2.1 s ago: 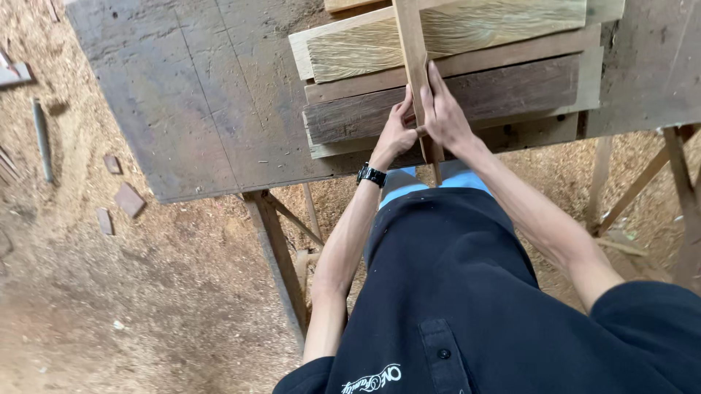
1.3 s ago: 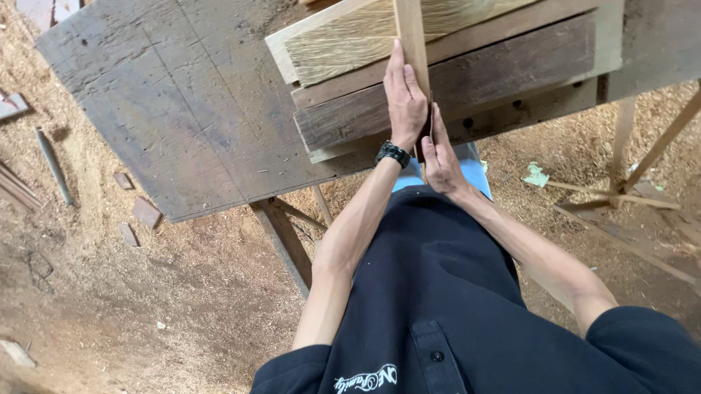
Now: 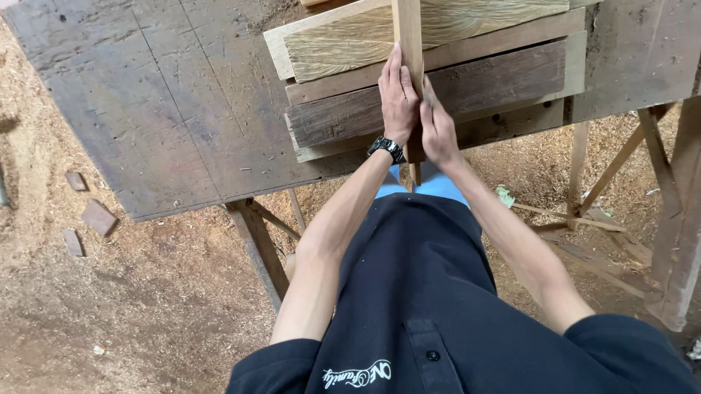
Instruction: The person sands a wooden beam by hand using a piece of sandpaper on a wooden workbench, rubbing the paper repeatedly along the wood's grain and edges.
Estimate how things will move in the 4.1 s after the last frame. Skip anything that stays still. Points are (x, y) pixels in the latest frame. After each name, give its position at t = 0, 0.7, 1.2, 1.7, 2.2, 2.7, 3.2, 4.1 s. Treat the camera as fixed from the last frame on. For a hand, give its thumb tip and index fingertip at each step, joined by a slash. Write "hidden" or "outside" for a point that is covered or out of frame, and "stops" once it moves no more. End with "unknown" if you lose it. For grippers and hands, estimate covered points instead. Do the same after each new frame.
long light wooden beam: (410, 53) (404, 38) (406, 31) (405, 44) (396, 33) (400, 34) stops
dark piece of sandpaper: (426, 92) outside outside (423, 104) outside (416, 49) (426, 70) (426, 64)
right hand: (427, 104)/(427, 79) (415, 21)/outside (418, 4)/outside (409, 130)/(414, 102) outside (415, 69)/(420, 46) (412, 93)/(410, 64) (414, 82)/(413, 58)

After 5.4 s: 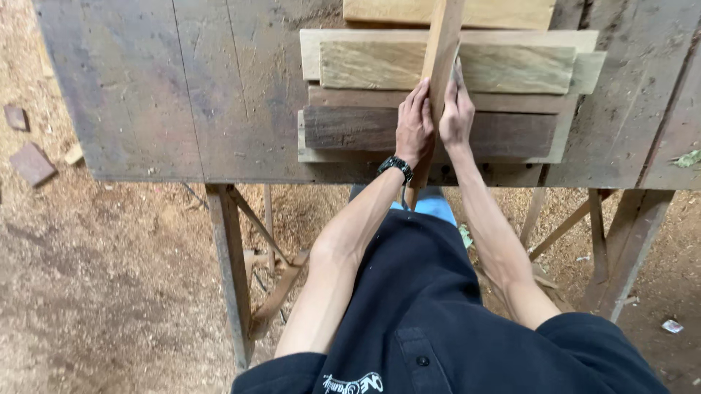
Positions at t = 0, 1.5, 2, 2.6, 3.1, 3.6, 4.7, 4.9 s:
dark piece of sandpaper: (457, 61) (444, 97) (453, 42) (465, 25) (459, 37) (443, 113) (450, 116) (445, 134)
right hand: (455, 85)/(456, 67) (436, 117)/(448, 91) (447, 66)/(459, 37) (457, 33)/(466, 13) (457, 48)/(464, 25) (438, 129)/(446, 107) (440, 129)/(449, 105) (434, 146)/(444, 122)

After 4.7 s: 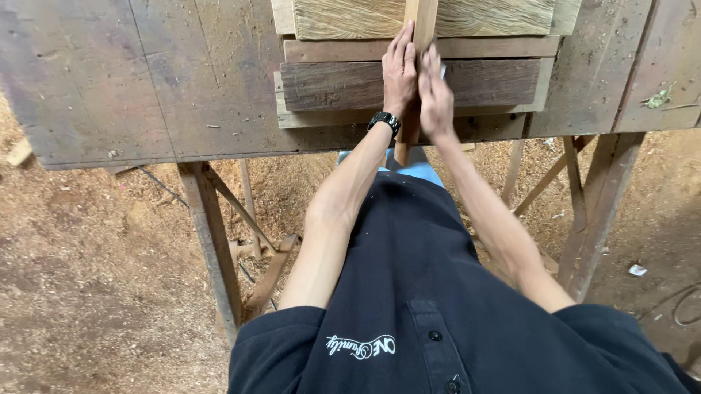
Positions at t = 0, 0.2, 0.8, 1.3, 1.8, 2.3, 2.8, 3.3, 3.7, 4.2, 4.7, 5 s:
long light wooden beam: (423, 27) (424, 32) (424, 33) (424, 35) (422, 45) (421, 38) (419, 29) (420, 32) (427, 39) (424, 48) stops
dark piece of sandpaper: (436, 59) (432, 79) (430, 97) (432, 99) (432, 80) (441, 63) (441, 54) (439, 68) (439, 108) (435, 110) (443, 73) (442, 85)
left hand: (411, 46)/(411, 23) (411, 45)/(410, 22) (409, 44)/(409, 21) (408, 42)/(407, 21) (409, 43)/(408, 27) (410, 41)/(411, 22) (406, 45)/(406, 24) (407, 38)/(407, 18) (416, 36)/(409, 21) stops
right hand: (427, 74)/(434, 49) (422, 93)/(430, 68) (418, 113)/(426, 88) (435, 105)/(424, 99) (432, 94)/(431, 74) (420, 71)/(426, 47) (421, 69)/(426, 45) (421, 81)/(422, 59) (416, 133)/(417, 110) (419, 127)/(420, 103) (419, 93)/(421, 67) (421, 99)/(426, 73)

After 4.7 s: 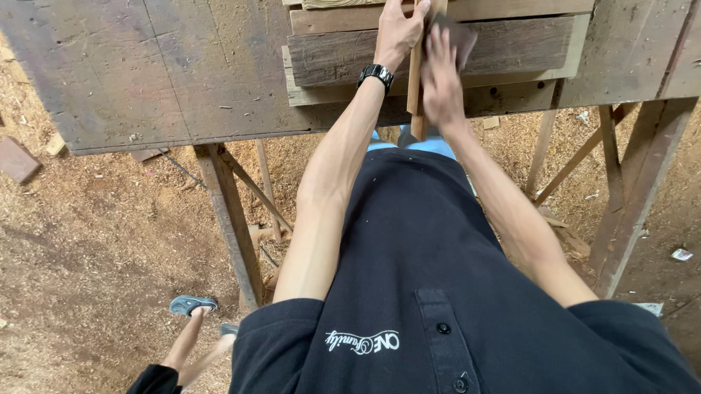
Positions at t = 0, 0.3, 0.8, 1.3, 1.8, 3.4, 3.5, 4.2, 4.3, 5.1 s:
long light wooden beam: (434, 13) (438, 12) (438, 13) (432, 9) (425, 21) hidden (430, 38) (432, 21) (433, 22) (439, 0)
dark piece of sandpaper: (453, 39) (452, 52) (450, 74) (450, 37) (456, 28) (458, 45) (458, 47) (446, 62) (444, 65) (458, 58)
right hand: (427, 63)/(429, 35) (429, 70)/(435, 41) (433, 97)/(435, 73) (451, 43)/(448, 24) (438, 30)/(438, 5) (446, 52)/(449, 29) (445, 56)/(449, 31) (443, 73)/(450, 48) (437, 90)/(445, 64) (441, 78)/(449, 50)

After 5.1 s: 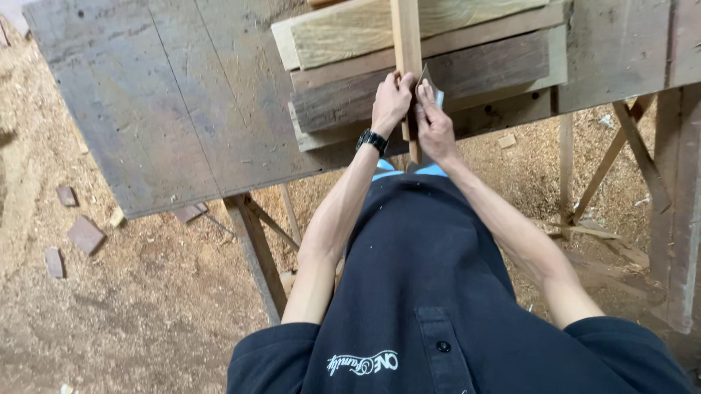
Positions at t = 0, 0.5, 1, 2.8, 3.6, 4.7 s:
long light wooden beam: (407, 46) (409, 31) (412, 20) (409, 6) (411, 8) (404, 12)
dark piece of sandpaper: (430, 88) (435, 80) (427, 36) (395, 28) outside outside
left hand: (409, 73)/(399, 72) (411, 73)/(403, 73) (420, 80)/(406, 64) (418, 65)/(398, 60) (418, 63)/(397, 53) (411, 65)/(391, 55)
right hand: (419, 107)/(421, 82) (427, 98)/(427, 76) (426, 50)/(424, 27) (424, 38)/(400, 48) outside (408, 6)/(397, 19)

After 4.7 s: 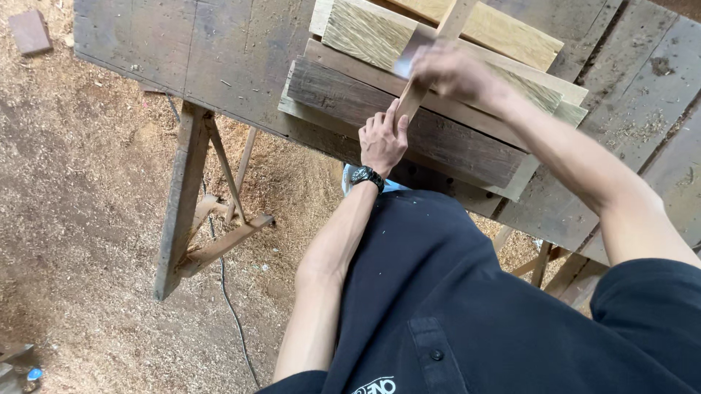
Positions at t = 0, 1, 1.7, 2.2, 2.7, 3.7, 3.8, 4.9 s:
long light wooden beam: (427, 72) (426, 71) (426, 68) (427, 70) (419, 71) (422, 69) (421, 73) (407, 92)
dark piece of sandpaper: (415, 51) outside outside outside (434, 6) (404, 76) (402, 83) (433, 57)
left hand: (405, 118)/(395, 98) (403, 119)/(393, 99) (401, 119)/(391, 99) (401, 120)/(392, 100) (398, 115)/(389, 96) (405, 125)/(389, 102) (405, 126)/(387, 104) (399, 141)/(384, 113)
right hand: (431, 72)/(416, 76) outside/(450, 6) (442, 25)/(429, 19) (445, 12)/(440, 2) (437, 35)/(429, 24) (420, 104)/(398, 92) (413, 108)/(400, 96) (418, 78)/(422, 64)

